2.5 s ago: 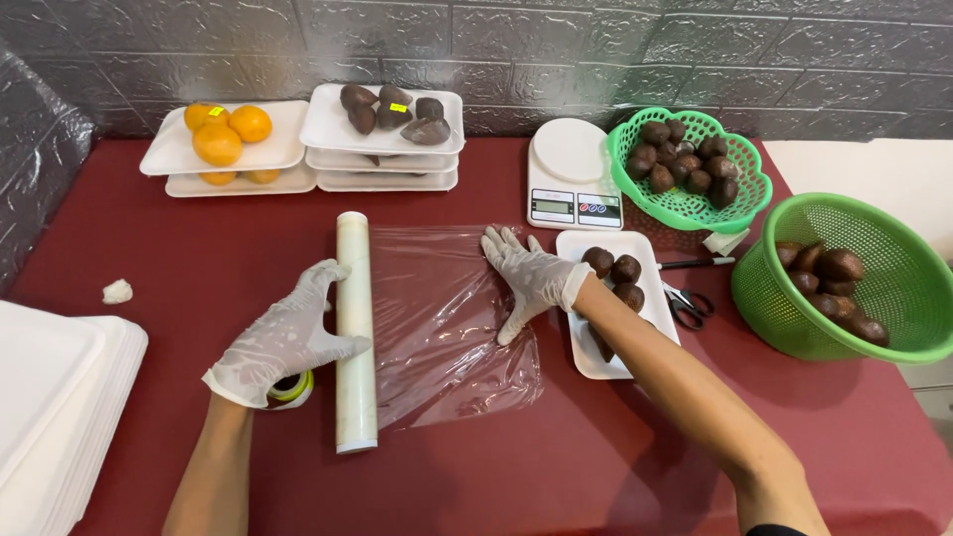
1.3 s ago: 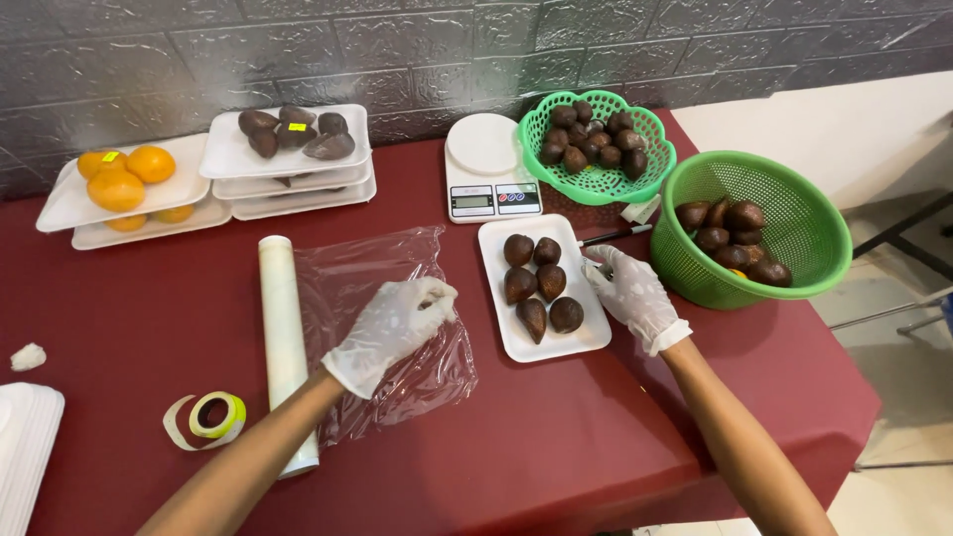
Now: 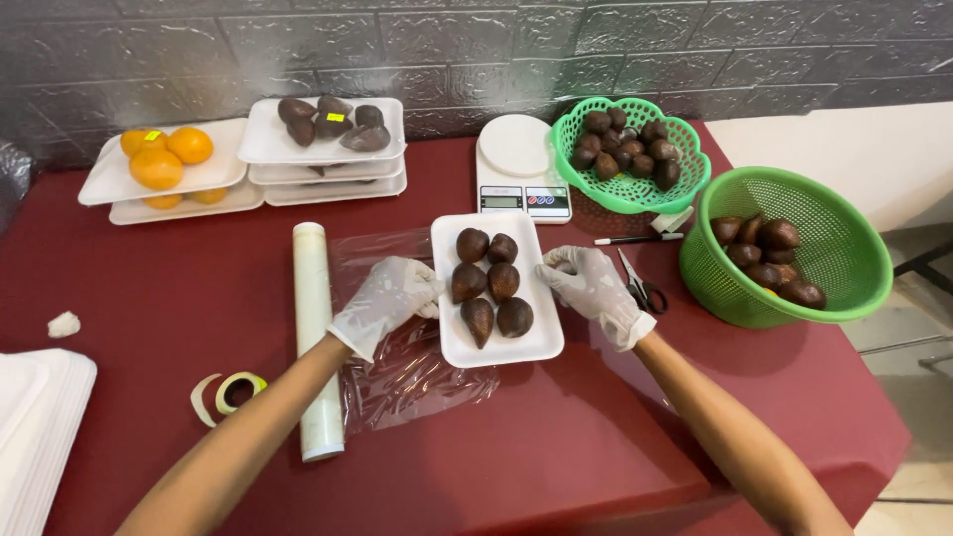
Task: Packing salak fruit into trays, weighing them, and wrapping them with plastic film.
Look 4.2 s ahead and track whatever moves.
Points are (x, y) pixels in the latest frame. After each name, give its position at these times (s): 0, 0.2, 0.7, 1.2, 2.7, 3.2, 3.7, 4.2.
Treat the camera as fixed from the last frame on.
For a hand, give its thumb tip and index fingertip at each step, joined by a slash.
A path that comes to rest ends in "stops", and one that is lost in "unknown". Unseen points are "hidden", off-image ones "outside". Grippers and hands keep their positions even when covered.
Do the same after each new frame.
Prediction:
white foam tray with six salak fruits: (496, 287) (447, 295) (414, 308) (416, 316) stops
left hand: (446, 284)/(441, 286) (391, 295)/(391, 295) (357, 316)/(361, 321) (358, 316)/(352, 322) (367, 320)/(353, 316) (368, 322)/(355, 314) (337, 294)/(327, 278) (329, 309)/(280, 274)
right hand: (539, 271)/(540, 273) (493, 277)/(498, 281) (458, 290)/(463, 289) (458, 297)/(464, 294) (476, 263)/(477, 233) (384, 353)/(358, 286) (385, 323)/(364, 256) (375, 368)/(355, 307)

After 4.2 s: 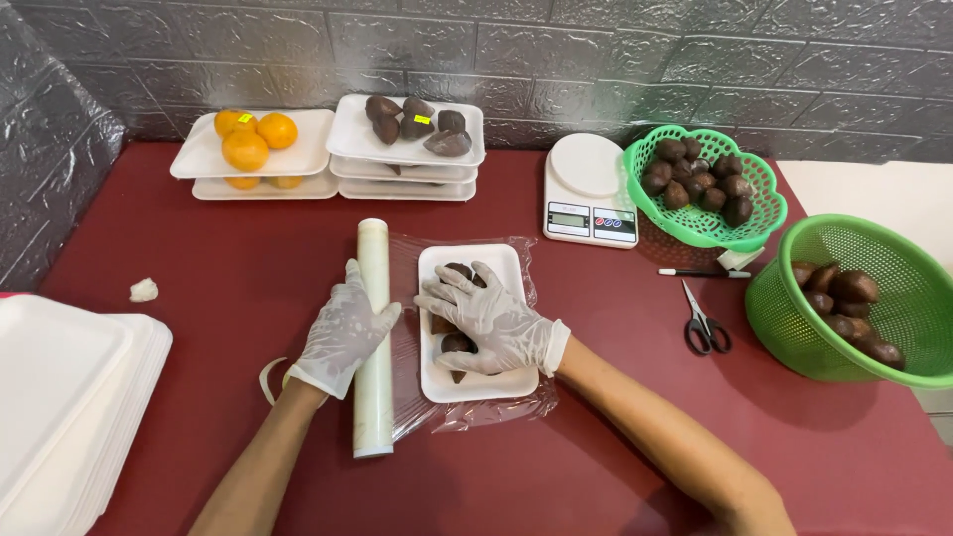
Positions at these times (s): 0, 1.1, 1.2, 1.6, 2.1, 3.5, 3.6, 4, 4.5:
roll of plastic film: (374, 335) (331, 321) (340, 319) (391, 303) (474, 303) (544, 303) (549, 302) (560, 302) (575, 308)
left hand: (396, 304)/(350, 262) (373, 265)/(352, 274) (383, 258)/(360, 267) (426, 240)/(372, 232) (490, 249)/(443, 229) (420, 302)/(427, 260) stops
right hand: (438, 368)/(424, 305) (441, 369)/(423, 305) (440, 368)/(422, 302) (452, 310)/(445, 248) (458, 258)/(457, 284) (513, 288)/(524, 292) (518, 281)/(530, 296) (524, 269)/(544, 280) (554, 265)/(562, 264)

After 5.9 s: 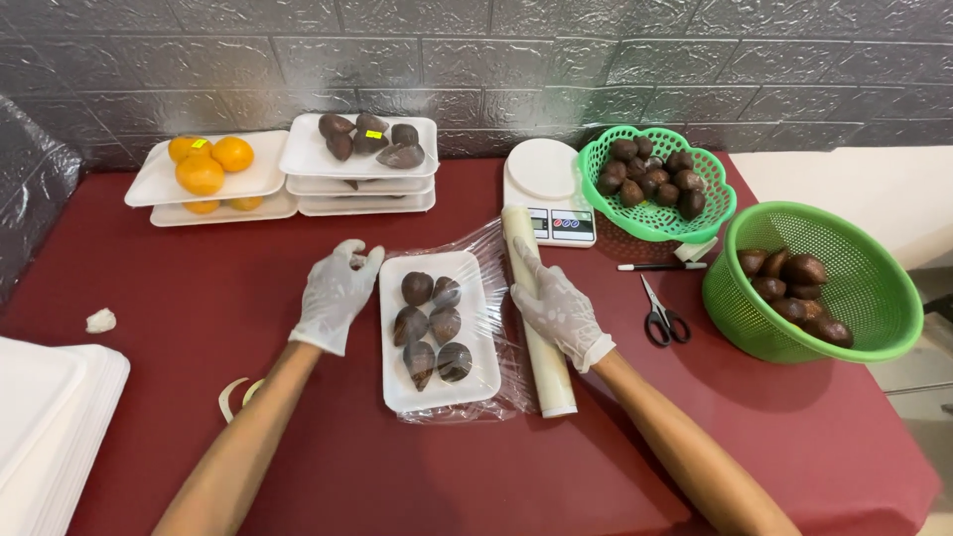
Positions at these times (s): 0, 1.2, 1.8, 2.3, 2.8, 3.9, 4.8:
left hand: (383, 249)/(365, 247) (411, 254)/(406, 245) (441, 261)/(429, 250) (441, 244)/(439, 244) (466, 236)/(461, 233) (479, 238)/(483, 237) (465, 250)/(473, 239)

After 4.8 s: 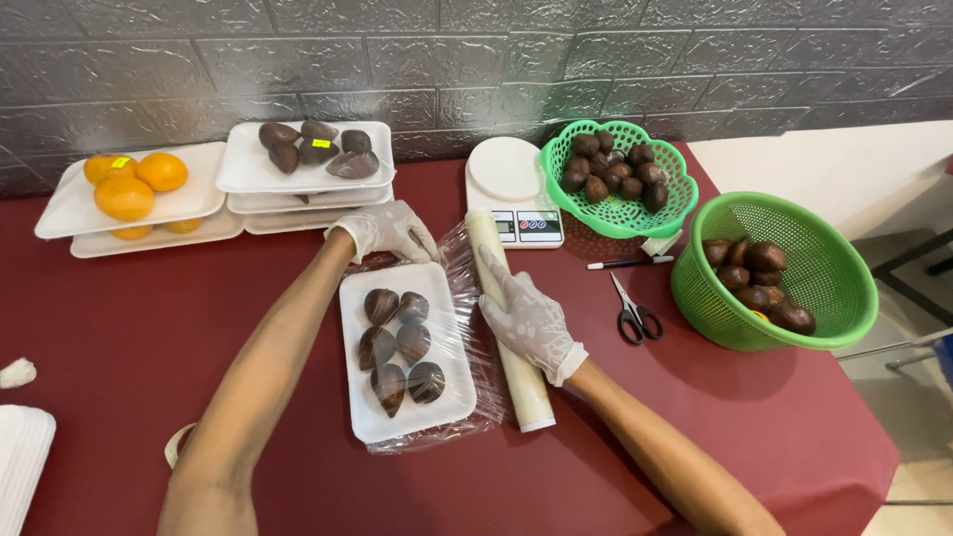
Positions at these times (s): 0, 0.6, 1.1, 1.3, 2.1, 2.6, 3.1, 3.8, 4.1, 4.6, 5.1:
left hand: (430, 263)/(438, 251) (448, 263)/(442, 254) (460, 274)/(465, 249) (458, 276)/(462, 243) (402, 332)/(401, 295) (349, 451)/(388, 435) (398, 497)/(384, 447) (471, 498)/(471, 439) (482, 492)/(480, 430) (456, 420)/(478, 410) (464, 360)/(472, 369)
right hand: (479, 303)/(487, 260) (477, 303)/(486, 257) (475, 302)/(484, 259) (477, 303)/(485, 260) (476, 323)/(491, 263) (473, 432)/(467, 414) (480, 468)/(472, 425) (493, 480)/(483, 437) (491, 431)/(495, 419) (483, 422)/(480, 390) (485, 413)/(476, 383)

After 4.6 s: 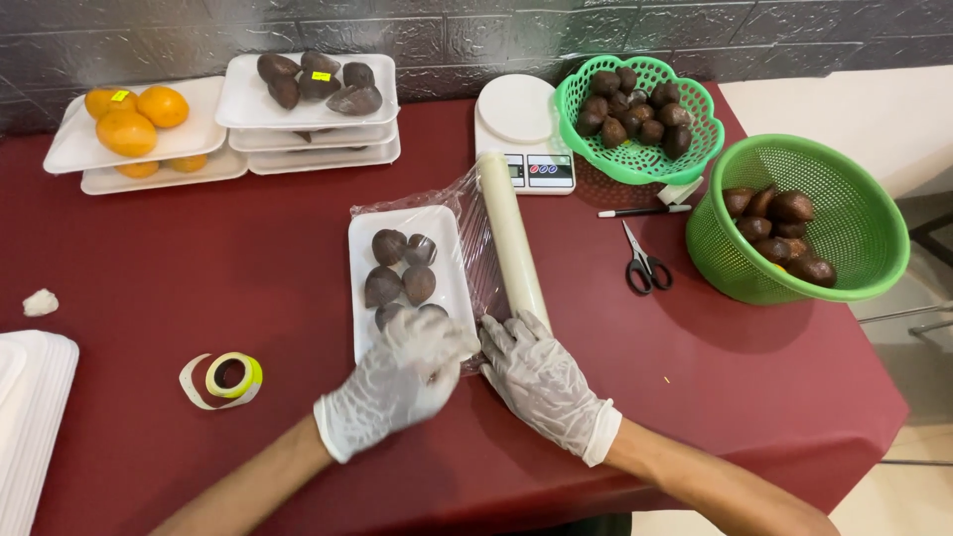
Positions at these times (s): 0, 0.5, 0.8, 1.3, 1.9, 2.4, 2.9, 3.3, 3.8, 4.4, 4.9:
roll of plastic film: (514, 255) (514, 255) (514, 255) (514, 255) (514, 255) (514, 255) (514, 255) (514, 255) (514, 255) (513, 261) (478, 240)
white foam tray with six salak fruits: (410, 287) (410, 287) (410, 287) (410, 287) (410, 287) (410, 287) (410, 287) (410, 287) (410, 287) (413, 290) (396, 315)
left hand: (453, 356)/(476, 348) (465, 302)/(474, 311) (459, 304)/(475, 309) (467, 210)/(456, 208) (446, 199)/(442, 204) (461, 213)/(445, 214) (467, 223)/(453, 222) (462, 225)/(466, 222) (466, 225)/(473, 213) (392, 212)/(394, 226) (336, 251)/(344, 238)
right hand: (483, 362)/(480, 331) (483, 352)/(475, 322) (505, 343)/(478, 313) (502, 356)/(480, 326) (502, 349)/(482, 323) (501, 348)/(481, 320) (503, 347)/(483, 321) (501, 349)/(484, 321) (502, 351)/(481, 319) (511, 330)/(518, 288) (509, 297)/(511, 262)

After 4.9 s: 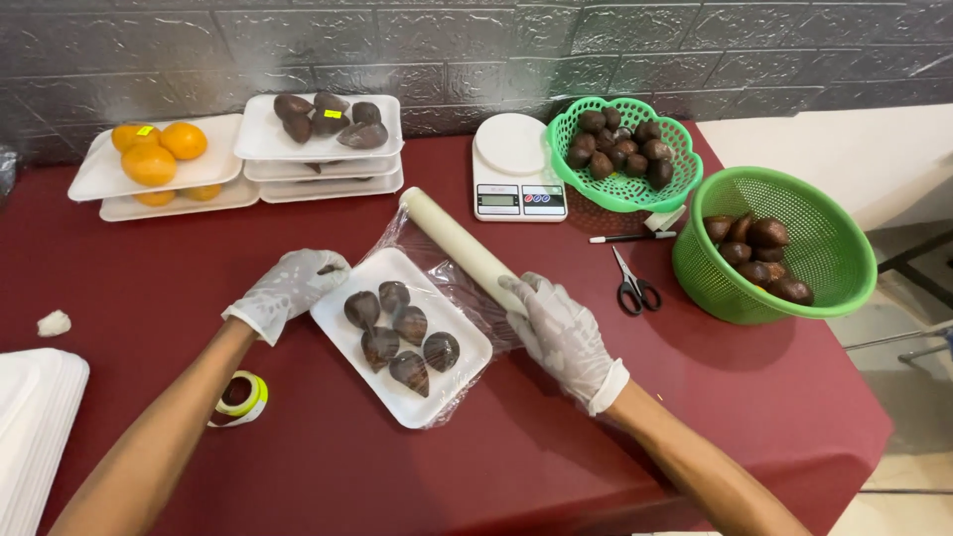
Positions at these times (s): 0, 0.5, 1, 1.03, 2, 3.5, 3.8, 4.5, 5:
roll of plastic film: (479, 264) (439, 248) (439, 247) (440, 247) (445, 247) (450, 247) (452, 247) (443, 245) (443, 245)
black-handled scissors: (631, 281) (631, 281) (618, 286) (617, 286) (587, 295) (547, 259) (540, 259) (517, 250) (500, 249)
left hand: (345, 275)/(352, 263) (327, 329)/(328, 327) (428, 262)/(433, 237) (427, 261)/(432, 237) (428, 247)/(433, 237) (418, 218)/(423, 226) stops
right hand: (510, 316)/(512, 282) (500, 272)/(491, 243) (570, 252)/(566, 233) (586, 255)/(581, 238) (594, 312)/(586, 272) (553, 271)/(529, 257) (545, 272)/(527, 259) (522, 263)/(499, 250) (507, 262)/(485, 250)

